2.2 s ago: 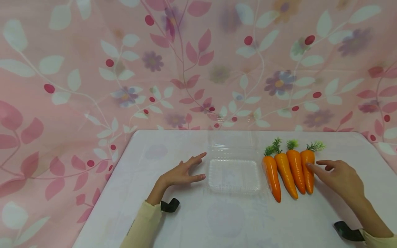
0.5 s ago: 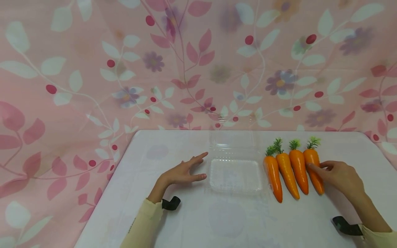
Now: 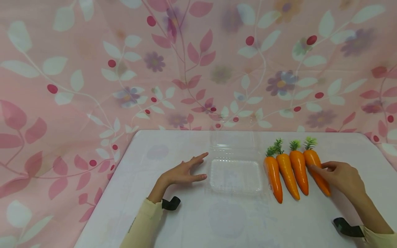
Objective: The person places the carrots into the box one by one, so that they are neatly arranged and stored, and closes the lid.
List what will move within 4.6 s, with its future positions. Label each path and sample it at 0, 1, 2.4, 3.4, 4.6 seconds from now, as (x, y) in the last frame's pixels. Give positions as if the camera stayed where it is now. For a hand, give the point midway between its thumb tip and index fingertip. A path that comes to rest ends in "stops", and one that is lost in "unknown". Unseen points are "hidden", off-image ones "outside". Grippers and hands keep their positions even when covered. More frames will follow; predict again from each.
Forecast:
orange carrot with green top: (316, 169) (318, 164) (292, 159) (269, 159) (242, 165)
right hand: (320, 170) (319, 163) (293, 158) (268, 158) (240, 167)

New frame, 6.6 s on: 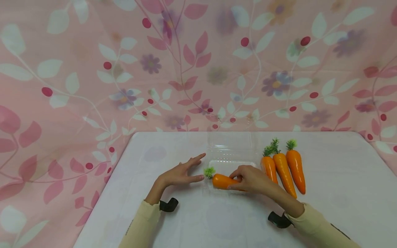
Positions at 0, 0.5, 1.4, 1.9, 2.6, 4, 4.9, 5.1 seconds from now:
right hand: (227, 186) (227, 187) (229, 183) (237, 176) (251, 170) (283, 161) (293, 163) (295, 162)

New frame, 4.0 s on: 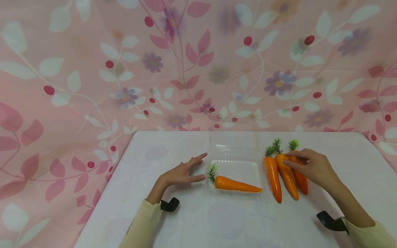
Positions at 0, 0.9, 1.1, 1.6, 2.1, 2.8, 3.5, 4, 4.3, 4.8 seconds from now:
right hand: (285, 161) (296, 164) (298, 162) (300, 161) (301, 164) (301, 168) (300, 168) (302, 166) (302, 165) (302, 163)

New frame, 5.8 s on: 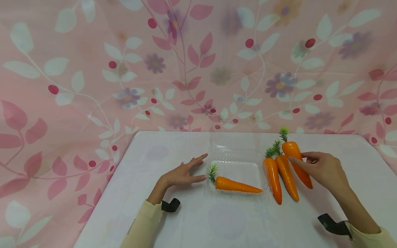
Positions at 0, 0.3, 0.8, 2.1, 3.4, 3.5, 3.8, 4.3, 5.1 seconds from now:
orange carrot with green top: (297, 163) (293, 161) (288, 160) (268, 157) (249, 162) (248, 162) (244, 164) (240, 169) (238, 172)
right hand: (297, 159) (294, 159) (288, 157) (269, 155) (246, 161) (244, 162) (242, 164) (237, 170) (235, 174)

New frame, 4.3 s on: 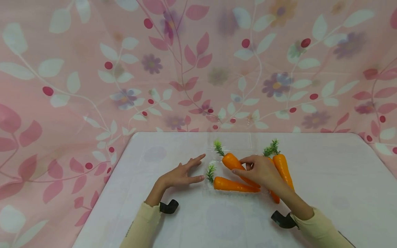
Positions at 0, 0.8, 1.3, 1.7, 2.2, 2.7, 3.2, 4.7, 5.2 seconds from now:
orange carrot with green top: (238, 169) (236, 172) (236, 175) stops
right hand: (235, 169) (233, 174) (231, 176) (231, 177) (232, 177) (233, 176) (238, 172) (262, 167) (268, 167)

